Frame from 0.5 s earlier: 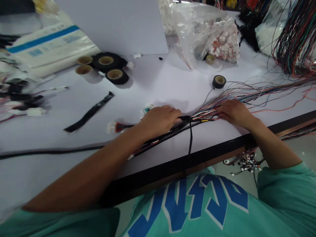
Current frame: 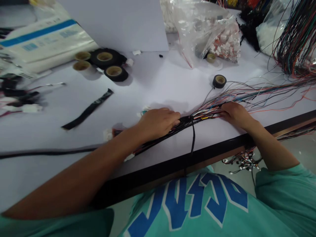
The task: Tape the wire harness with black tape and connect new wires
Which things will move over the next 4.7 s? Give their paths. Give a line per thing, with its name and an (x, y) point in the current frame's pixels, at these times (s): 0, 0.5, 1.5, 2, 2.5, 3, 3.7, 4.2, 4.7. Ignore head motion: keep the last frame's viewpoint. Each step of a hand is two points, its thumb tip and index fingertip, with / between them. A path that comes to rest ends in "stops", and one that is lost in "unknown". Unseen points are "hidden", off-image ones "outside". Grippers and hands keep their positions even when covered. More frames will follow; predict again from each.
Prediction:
multicolored wire harness with black branches: (191, 119) (191, 120) (193, 117) (192, 117) (193, 116) (195, 116) (193, 115) (194, 118) (197, 116)
left hand: (175, 120)/(174, 123) (179, 121)/(175, 121) (141, 124)/(139, 125) (130, 138)/(127, 146) (126, 133)/(126, 137) (142, 152)/(144, 149) (123, 122)/(124, 126) (114, 129)/(115, 131) (119, 132)/(123, 134)
right hand: (221, 113)/(222, 115) (215, 114)/(215, 116) (217, 113)/(219, 115) stops

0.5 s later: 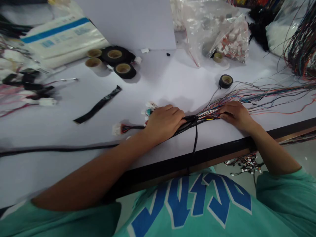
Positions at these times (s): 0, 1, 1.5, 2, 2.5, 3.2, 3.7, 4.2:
multicolored wire harness with black branches: (196, 119) (197, 117) (197, 117) (197, 116) (200, 115) (198, 115) (198, 117) (201, 116)
left hand: (184, 120)/(180, 120) (147, 122)/(145, 122) (136, 135)/(133, 142) (132, 130)/(133, 134) (147, 149)/(149, 146) (130, 119)/(131, 122) (121, 125)/(122, 127) (126, 128)/(129, 130)

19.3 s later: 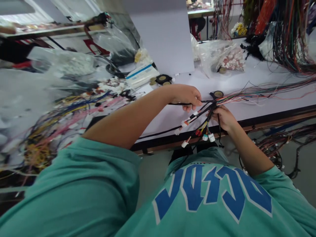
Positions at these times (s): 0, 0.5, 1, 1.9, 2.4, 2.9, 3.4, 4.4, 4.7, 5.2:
multicolored wire harness with black branches: (213, 104) (216, 105) (217, 105) (216, 106) (217, 105) (215, 106) (217, 107) (217, 114) (217, 115) (217, 118)
left hand: (202, 108)/(201, 109) (206, 108)/(204, 110) (205, 117)/(204, 116) (214, 117)/(209, 117) (209, 115)/(207, 115) (210, 114)/(206, 112) (213, 110)/(214, 111) (211, 111)/(208, 114) (208, 115)/(208, 117) (211, 126)/(211, 126)
right hand: (213, 112)/(213, 108) (216, 113)/(215, 110) (219, 115)/(217, 114) (211, 117)/(209, 111) (214, 117)/(217, 118) (218, 104)/(217, 114) (219, 109)/(216, 116) (216, 118)/(218, 119) (216, 124)/(218, 123) (215, 124)/(215, 117)

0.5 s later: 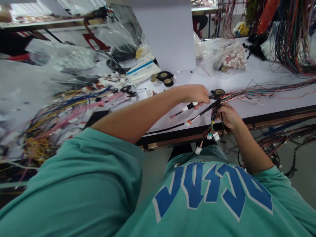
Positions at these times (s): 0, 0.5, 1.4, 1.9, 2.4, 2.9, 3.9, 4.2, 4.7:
multicolored wire harness with black branches: (217, 103) (219, 103) (218, 104) (219, 103) (217, 103) (219, 104) (218, 112) (219, 112) (218, 116)
left hand: (207, 105)/(206, 107) (207, 114)/(206, 113) (216, 115)/(211, 114) (210, 113)/(209, 112) (211, 112)/(207, 110) (215, 108)/(215, 109) (212, 109)/(210, 112) (210, 112)/(209, 115) (212, 124)/(212, 124)
right hand: (218, 111)/(216, 108) (220, 113)/(218, 112) (213, 114)/(210, 109) (216, 115)/(219, 116) (220, 102)/(219, 112) (221, 106)/(217, 114) (218, 116)/(219, 117) (217, 121)/(219, 120) (216, 121)/(216, 114)

